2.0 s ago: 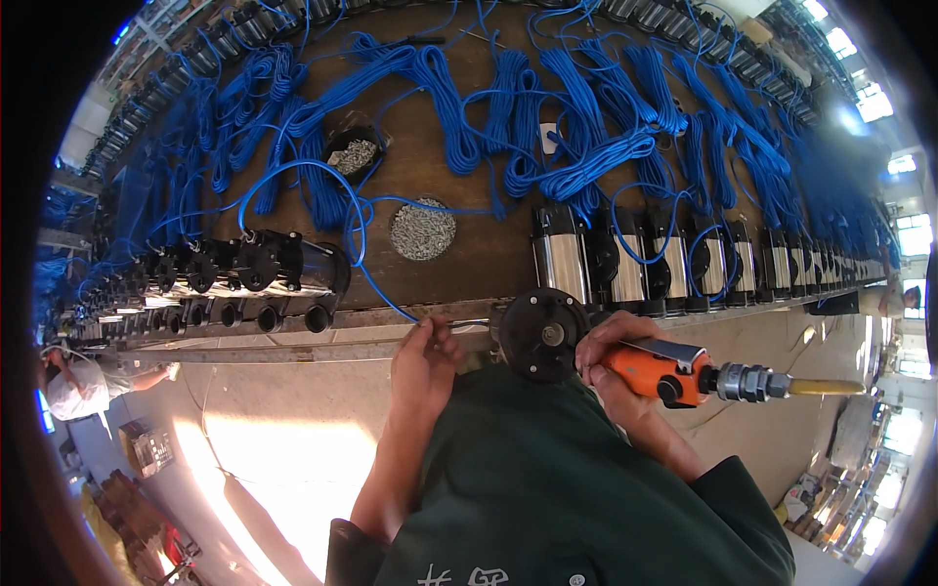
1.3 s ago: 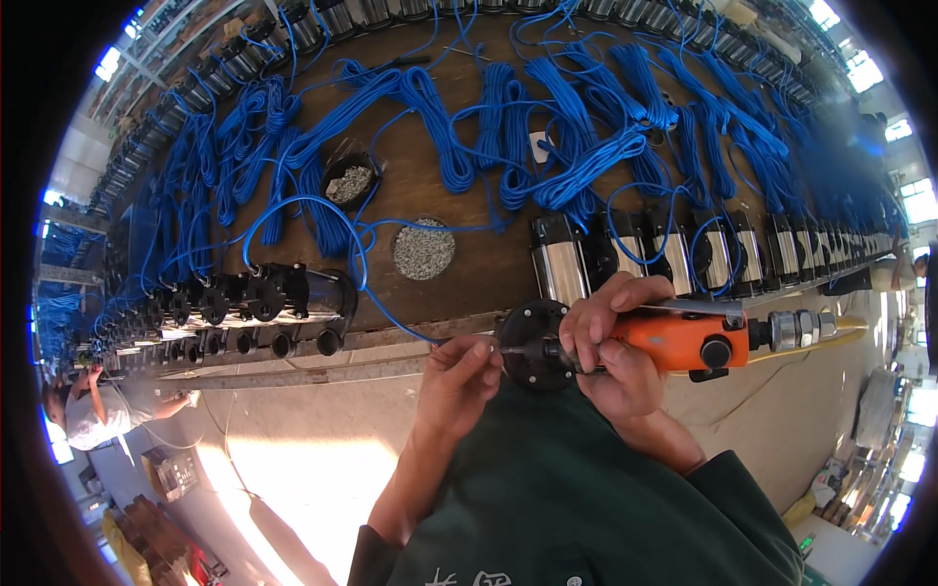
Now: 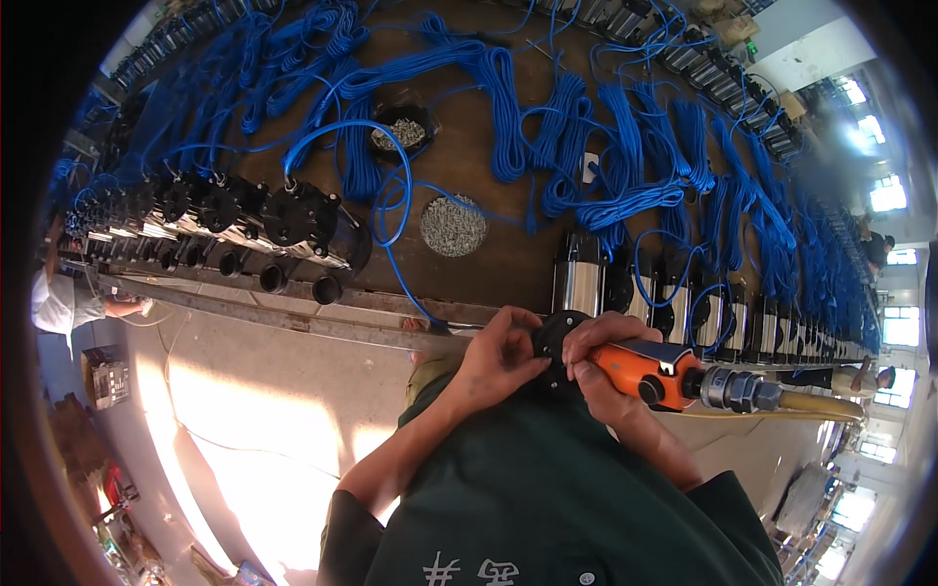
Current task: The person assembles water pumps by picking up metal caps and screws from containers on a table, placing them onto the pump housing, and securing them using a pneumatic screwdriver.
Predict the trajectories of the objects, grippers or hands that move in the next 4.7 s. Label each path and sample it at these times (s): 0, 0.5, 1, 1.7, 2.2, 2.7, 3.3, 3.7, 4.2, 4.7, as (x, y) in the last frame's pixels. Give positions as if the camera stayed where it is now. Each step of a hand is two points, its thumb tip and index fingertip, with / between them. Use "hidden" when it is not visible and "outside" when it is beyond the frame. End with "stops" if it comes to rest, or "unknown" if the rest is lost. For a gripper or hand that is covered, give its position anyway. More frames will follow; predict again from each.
orange pneumatic screwdriver: (645, 372) (689, 375) (707, 375) (744, 367) (734, 382) (703, 368) (707, 370) (732, 403) (690, 299) hidden
left hand: (540, 362)/(534, 322) (510, 300)/(522, 301) (605, 296)/(603, 296) (620, 305)/(615, 309) (634, 355)/(634, 343) (614, 372)/(623, 345) (598, 335)/(580, 290) (594, 365)/(589, 308) (566, 379)/(560, 364) (434, 441)/(423, 432)
right hand: (578, 361)/(584, 341) (641, 363)/(659, 336) (674, 366)/(688, 345) (724, 348)/(737, 329) (715, 366)/(727, 347) (679, 354)/(695, 336) (678, 355)/(692, 336) (730, 385)/(733, 366) (695, 280)/(684, 285) (686, 267)/(677, 266)

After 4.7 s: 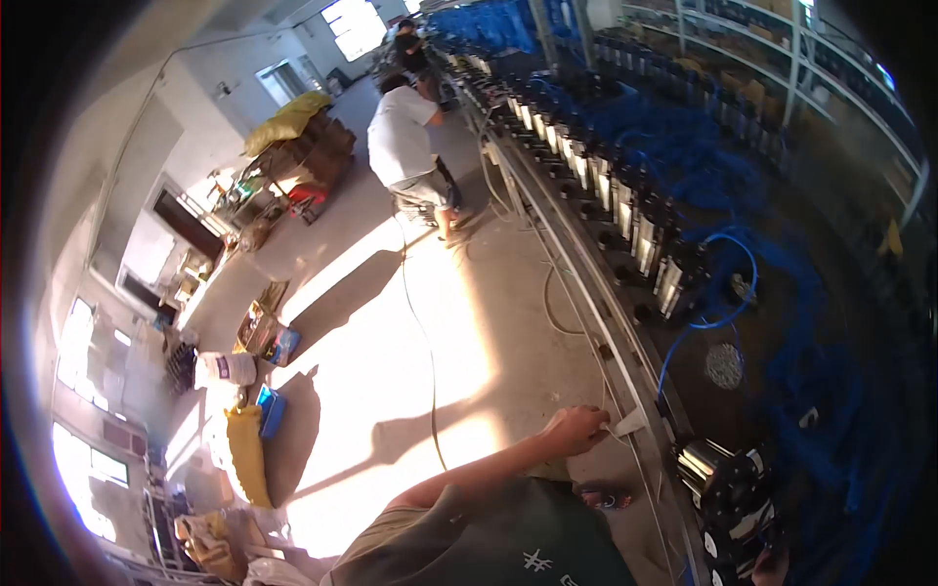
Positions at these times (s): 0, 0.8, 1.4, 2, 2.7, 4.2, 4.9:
cardboard box of metal caps: (265, 331) (265, 331) (265, 331) (265, 331) (270, 338) (394, 432) (425, 547)
red-handled scissors: hidden hidden (260, 307) (260, 307) (267, 312) (622, 318) (622, 318)
left hand: (605, 432)/(606, 422) (369, 384)/(371, 382) (320, 461)/(322, 466) (265, 340)/(261, 340) (276, 341)/(276, 339) (388, 457)/(383, 456) outside
right hand: (786, 552)/(782, 547) (480, 341)/(489, 326) (311, 305)/(316, 302) (280, 315)/(281, 311) (271, 318)/(270, 317) (598, 393)/(602, 393) (577, 552)/(582, 551)

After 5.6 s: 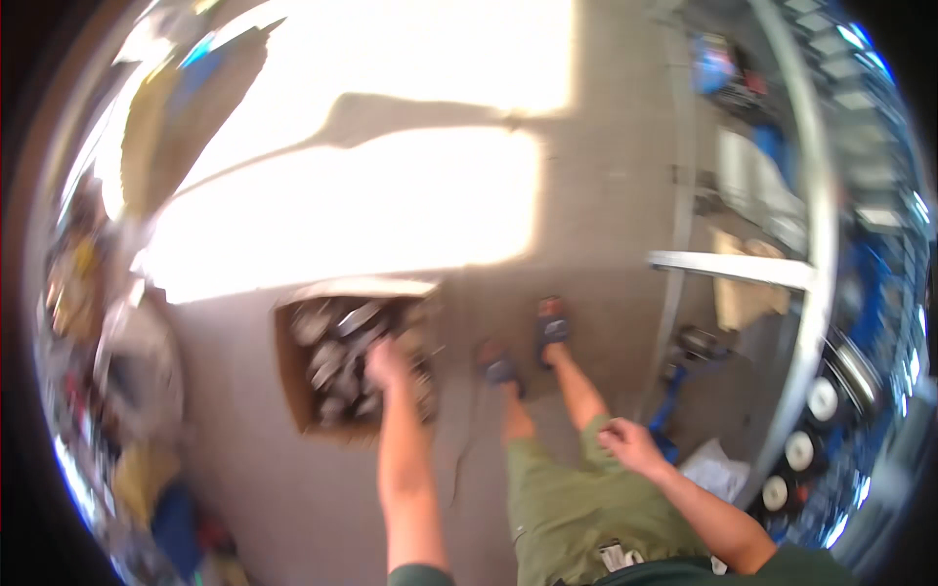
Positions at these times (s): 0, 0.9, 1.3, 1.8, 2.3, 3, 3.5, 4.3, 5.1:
orange pneumatic screwdriver: hidden (806, 500) (806, 500) (806, 500) (806, 500) (806, 500) (785, 501) (811, 560) (786, 575)
round metal pump cap: hidden (869, 493) (883, 413) (884, 422) stops
black bowl of screws: hidden (878, 276) (878, 276) (878, 276) (878, 276) (878, 276) (878, 276) (878, 276) (891, 295)
left hand: (389, 344)/(390, 354) (882, 466)/(888, 475) (890, 399)/(897, 388) (885, 410)/(881, 415) (882, 404)/(875, 408) (885, 399)/(876, 400) (840, 293)/(841, 294) (861, 290)/(855, 287) (880, 284)/(883, 288)
right hand: (601, 436)/(601, 433) (865, 507)/(866, 463) (883, 404)/(875, 428) (883, 415)/(875, 444) (885, 417)/(874, 440) (805, 504)/(803, 494) (788, 502)/(784, 500) (816, 558)/(812, 553) (789, 566)/(781, 561)

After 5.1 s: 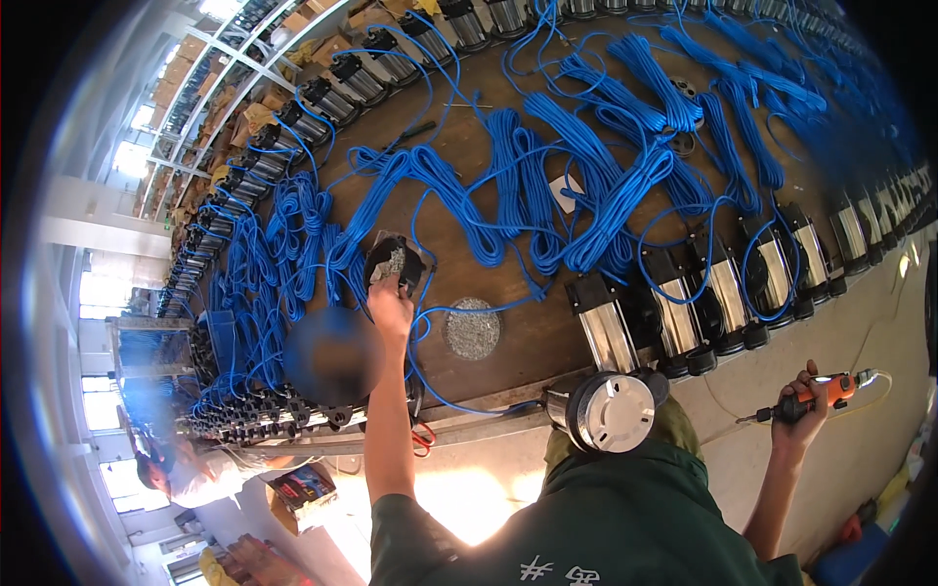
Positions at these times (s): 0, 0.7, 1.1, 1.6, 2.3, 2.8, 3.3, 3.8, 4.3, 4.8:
orange pneumatic screwdriver: (821, 393) (818, 388) (821, 390) (816, 383) (827, 383) (851, 415) (829, 397) (798, 393) (749, 370) (727, 388)
black bowl of screws: (394, 268) (448, 262) stops
small metal screw: hidden hidden hidden hidden hidden hidden (609, 391) (645, 386) hidden hidden
left hand: (402, 287)/(400, 277) (446, 268)/(446, 261) (426, 264)/(430, 259) (431, 264)/(430, 259) (419, 262)/(419, 258) (562, 382)/(573, 368) (592, 381)/(611, 383) (619, 371)/(622, 371) (607, 418)/(576, 373) (636, 442)/(586, 389)
right hand: (813, 381)/(810, 360) (806, 377)/(804, 357) (811, 381)/(807, 361) (811, 375)/(805, 355) (810, 378)/(806, 353) (781, 394)/(783, 323) (752, 378)/(765, 324) (712, 382)/(734, 343) (673, 373)/(681, 334) (650, 386)/(652, 350)

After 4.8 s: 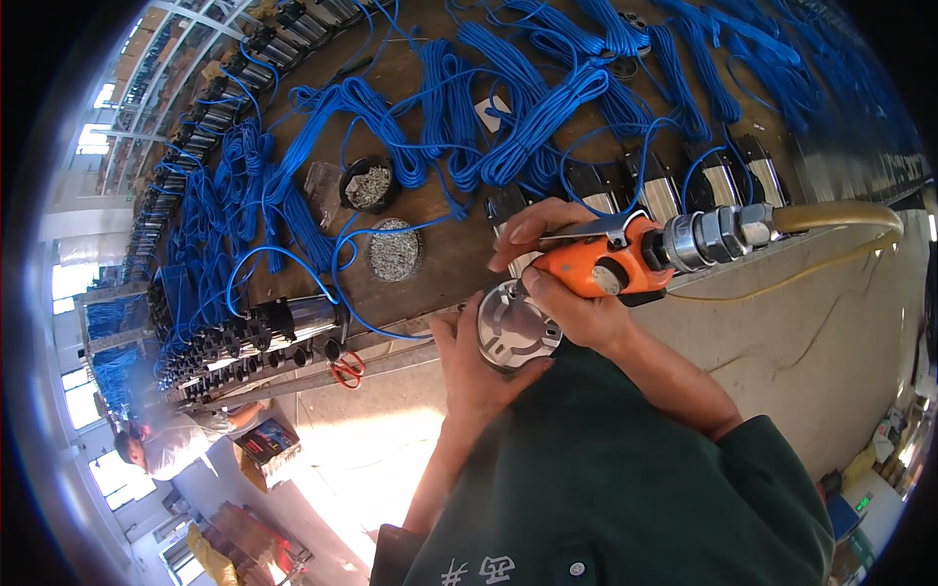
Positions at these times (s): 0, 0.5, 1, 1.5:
orange pneumatic screwdriver: (604, 261) (596, 258) (659, 298) (635, 322)
left hand: (545, 359)/(481, 293) (542, 358)/(483, 296) (425, 355)/(427, 334) (447, 352)/(464, 343)
right hand: (527, 274)/(522, 228) (523, 276)/(521, 245) (571, 306)/(577, 259) (539, 348)/(552, 296)

